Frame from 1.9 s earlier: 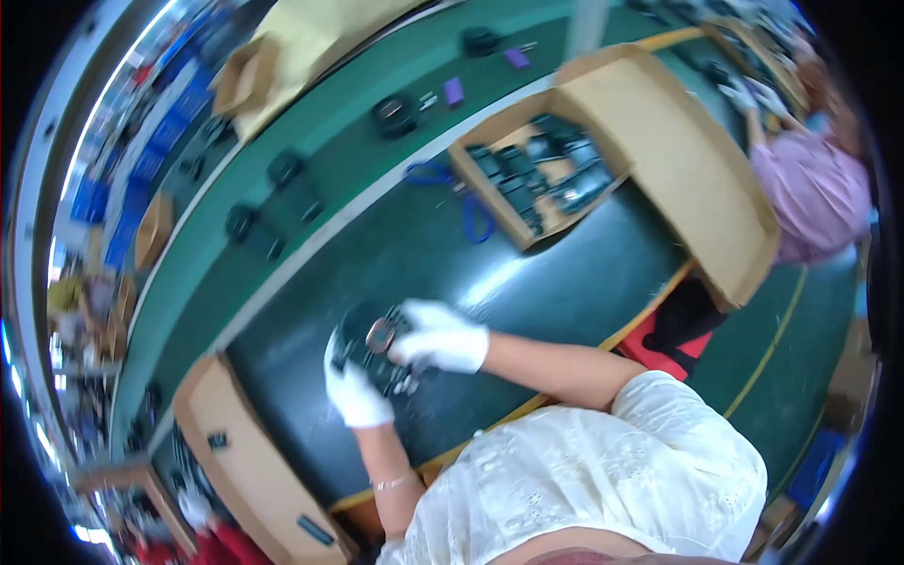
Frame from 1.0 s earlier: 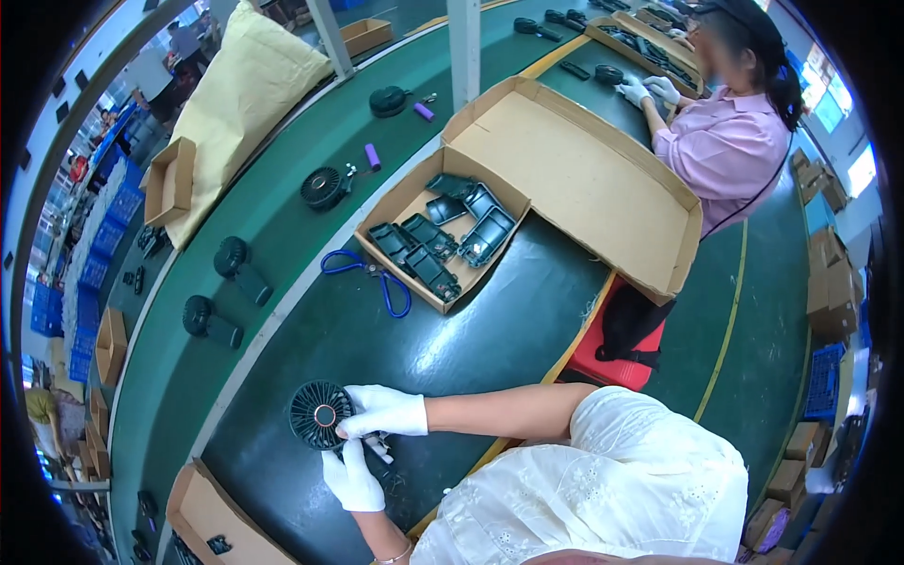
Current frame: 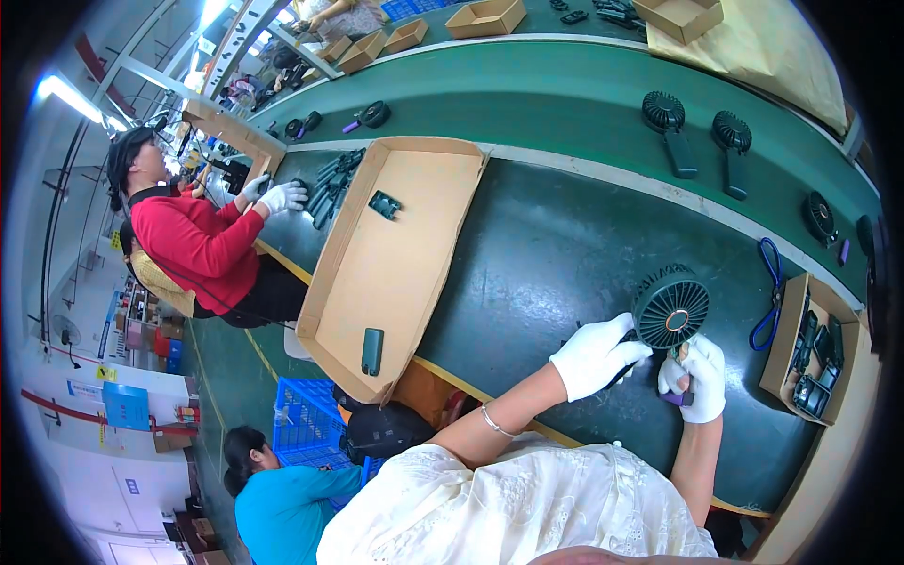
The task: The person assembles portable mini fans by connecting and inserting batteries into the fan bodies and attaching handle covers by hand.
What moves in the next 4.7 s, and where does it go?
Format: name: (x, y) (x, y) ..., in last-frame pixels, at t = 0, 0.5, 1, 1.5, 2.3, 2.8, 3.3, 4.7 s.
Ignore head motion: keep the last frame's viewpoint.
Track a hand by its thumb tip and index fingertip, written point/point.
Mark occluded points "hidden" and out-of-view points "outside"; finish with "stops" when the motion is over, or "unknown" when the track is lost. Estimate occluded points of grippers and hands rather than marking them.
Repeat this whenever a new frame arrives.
dark green mini fan: (671, 311) (586, 244) (646, 309) (649, 306) (648, 287) (645, 283) (652, 286) (659, 291)
purple battery: (678, 397) (668, 357) (686, 358) (696, 356) (681, 349) (661, 348) (652, 359) (696, 347)
dark green handle base shell: (607, 352) (600, 334) hidden hidden (616, 369) (613, 357) (615, 364) (625, 360)
left hand: (641, 347)/(639, 343) (604, 304)/(619, 294) (635, 344)/(638, 325) (639, 343)/(638, 324) (638, 327)/(640, 333) (625, 314)/(638, 331) (625, 322)/(630, 334) (640, 321)/(645, 339)
right hand: (685, 348)/(678, 362) (647, 371)/(634, 339) (651, 360)/(649, 335) (663, 343)/(668, 325) (653, 345)/(660, 328) (644, 340)/(645, 329) (647, 354)/(641, 339) (669, 340)/(672, 326)

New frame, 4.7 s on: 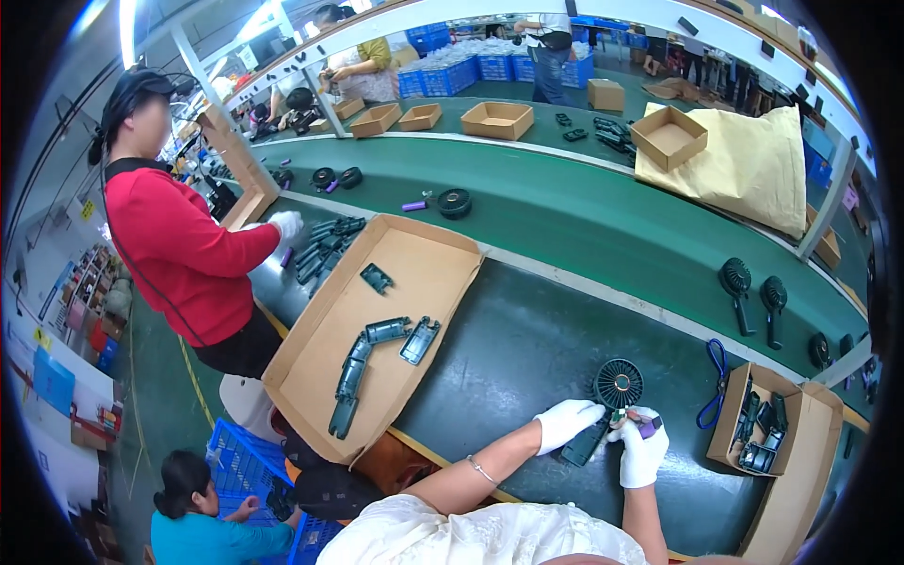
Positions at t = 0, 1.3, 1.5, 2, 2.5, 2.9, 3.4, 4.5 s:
dark green mini fan: (619, 383) (613, 374) (613, 384) (613, 384) (608, 374) (584, 354) (591, 359) (576, 363)
purple battery: (650, 427) (607, 435) (602, 449) (597, 446) (626, 428) (616, 416) (590, 426) (594, 427)
dark green handle base shell: (585, 441) (579, 436) (574, 453) (578, 445) (593, 440) (582, 425) (578, 433) (594, 422)
left hand: (600, 408)/(603, 423) (591, 399)/(602, 413) (588, 410)/(590, 422) (592, 409)/(596, 421) (599, 411)/(598, 406) (582, 386)/(589, 393) (587, 394)/(594, 398) (585, 398)/(599, 385)
right hand: (626, 422)/(629, 411) (604, 430)/(602, 412) (604, 440)/(597, 422) (595, 440)/(593, 428) (616, 432)/(625, 405) (605, 431)/(603, 416) (580, 445)/(580, 429) (609, 420)/(601, 419)

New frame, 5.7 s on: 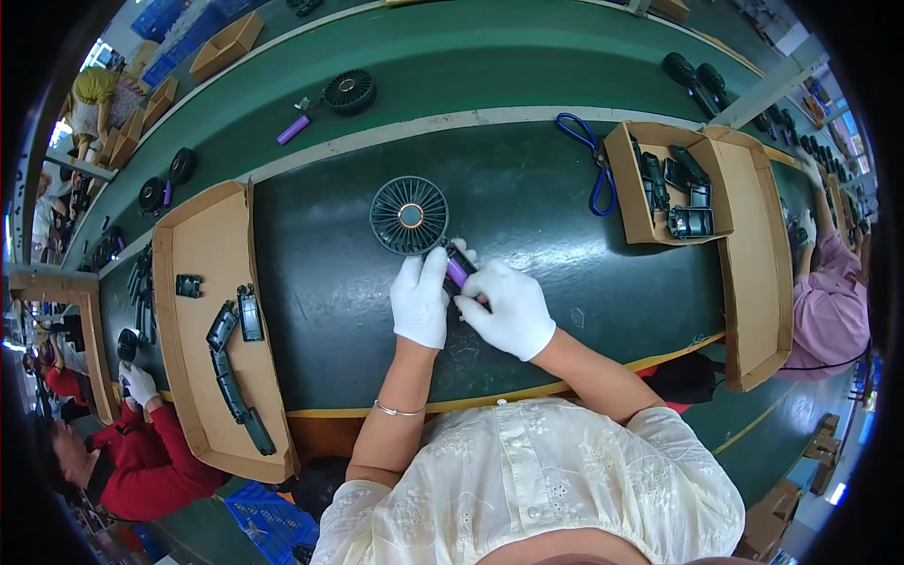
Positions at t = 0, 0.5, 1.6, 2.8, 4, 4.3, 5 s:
dark green mini fan: (410, 215) (417, 206) (414, 209) (418, 205) (413, 222) (434, 228) (402, 208)
dark green handle cover: hidden hidden (668, 150) (474, 262) (467, 277) (472, 277) (450, 264)
left hand: (437, 253)/(447, 245) (458, 263)/(456, 237) (453, 266)/(449, 240) (453, 273)/(454, 240) (450, 288)/(458, 246) (471, 286)/(471, 249) (426, 258)/(441, 239)
right hand: (463, 302)/(473, 296) (480, 275)/(486, 271) (673, 161)/(676, 144) (477, 289)/(475, 242) (458, 313)/(447, 298) (454, 300)/(458, 269) (438, 297)/(450, 296)

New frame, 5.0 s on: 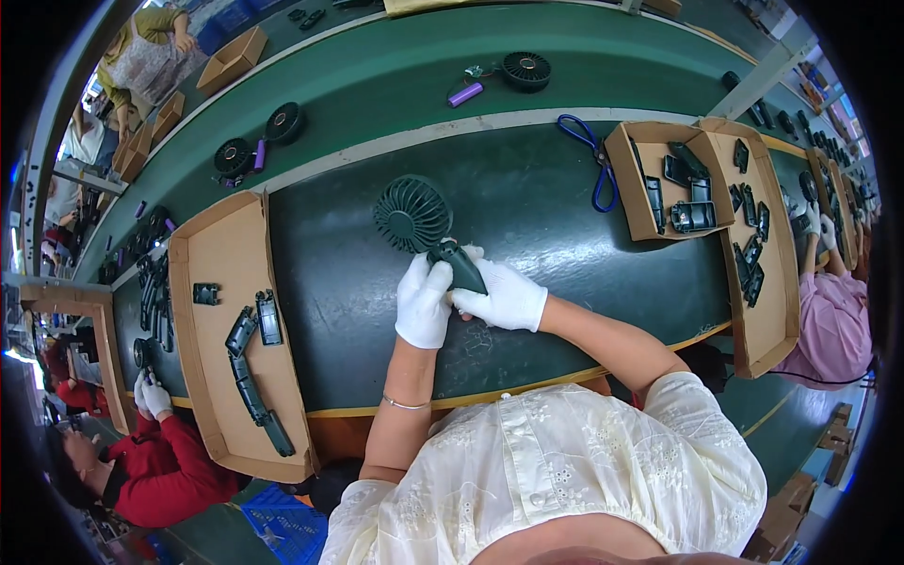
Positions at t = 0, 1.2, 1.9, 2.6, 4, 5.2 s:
dark green mini fan: (412, 215) (449, 183) (497, 39) (587, 48) stops
dark green mini fan: (525, 71) (525, 71) (525, 71) (565, 79) (496, 215) (426, 216)
purple battery: (465, 93) (465, 93) (465, 93) hidden (464, 266) (500, 341)
dark green handle base shell: (268, 318) (268, 318) (268, 318) (268, 318) (259, 304) (450, 312)
dark green handle cover: (460, 267) (531, 230) (552, 133) (561, 71) stops
left hand: (437, 261)/(451, 243) (453, 251)/(463, 237) (451, 99)/(428, 110) (542, 86)/(541, 74) (266, 309)/(255, 305) (438, 275)/(449, 263)
right hand: (450, 298)/(461, 297) (462, 283)/(461, 297) (470, 242)/(450, 274) (470, 244)/(449, 267) (512, 226)/(480, 225) (490, 324)/(472, 294)

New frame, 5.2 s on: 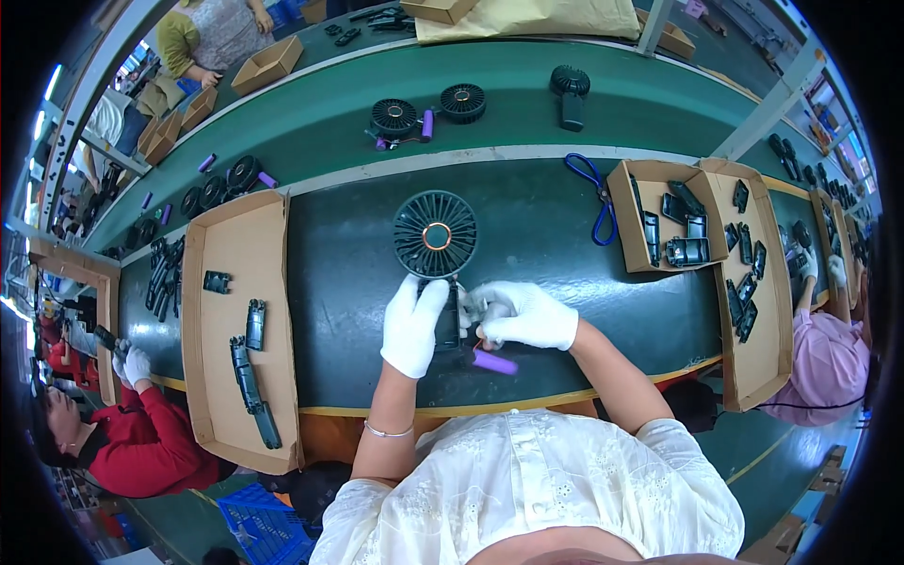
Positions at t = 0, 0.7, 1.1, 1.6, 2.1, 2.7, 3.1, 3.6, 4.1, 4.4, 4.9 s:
dark green mini fan: (435, 234) (414, 259) (497, 301) (479, 259) (475, 251) (480, 253) (479, 251) (456, 234) (451, 232) (453, 233) (425, 239)
purple battery: (494, 363) (521, 293) (547, 286) (547, 281) (535, 290) (523, 315) (517, 323) (523, 271) (493, 291) (505, 300) (478, 302)
dark green handle base shell: (448, 318) (477, 319) (477, 323) (478, 328) (472, 328) (471, 329) (471, 336) (461, 316) (452, 305) (453, 313) (464, 288)
left hand: (440, 284)/(452, 275) (441, 297)/(446, 275) (488, 324)/(478, 299) (483, 300)/(480, 290) (470, 286)/(486, 292) (467, 287)/(486, 292) (476, 291)/(487, 296) (460, 277)/(464, 281) (454, 273)/(468, 269) (455, 277)/(470, 275) (448, 275)/(460, 269)
right hand: (484, 335)/(471, 307) (491, 308)/(479, 287) (505, 302)/(503, 288) (509, 294)/(511, 276) (496, 297)/(493, 283) (501, 305)/(493, 297) (505, 314)/(484, 302) (515, 302)/(504, 281) (476, 324)/(469, 316) (491, 339)/(476, 303) (470, 320)/(476, 298)

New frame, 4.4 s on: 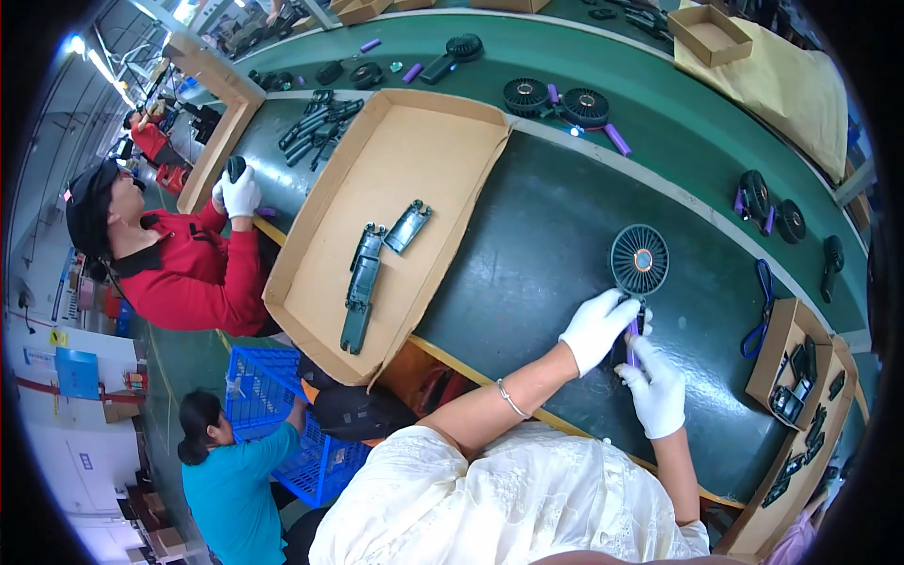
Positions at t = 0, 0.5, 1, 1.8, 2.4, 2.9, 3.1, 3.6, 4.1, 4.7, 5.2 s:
dark green mini fan: (640, 260) (637, 251) (662, 268) (639, 257) (633, 254) (641, 258) (639, 265) (632, 276) (654, 275) (777, 178) (788, 183)
dark green handle base shell: (629, 340) (634, 324) (634, 312) (631, 330) (631, 326) hidden hidden hidden hidden hidden hidden
dark green handle cover: hidden hidden hidden (784, 342) (686, 337) (646, 323) (636, 315) (638, 346) (636, 341) hidden hidden
dark green mini fan: (583, 107) (583, 107) (583, 107) (583, 107) (583, 107) (583, 107) (583, 107) (583, 107) (583, 107) (583, 107) (727, 179)
left hand: (635, 305)/(642, 310) (628, 298)/(637, 299) (631, 322)/(639, 307) (623, 318)/(633, 302) (624, 317)/(633, 303) (626, 330)/(642, 304) (633, 331)/(646, 301) (635, 326)/(643, 311) (638, 335)/(650, 315) (633, 320)/(642, 313) (434, 250)/(421, 233)
right hand: (622, 375)/(631, 337) (622, 350)/(631, 332) (637, 336)/(641, 334) (782, 358)/(804, 334) (685, 361)/(696, 324) (633, 341)/(660, 306) (625, 348)/(652, 310) (625, 369)/(628, 348) (644, 361)/(613, 358) (756, 188)/(746, 197) (735, 202)/(747, 190)

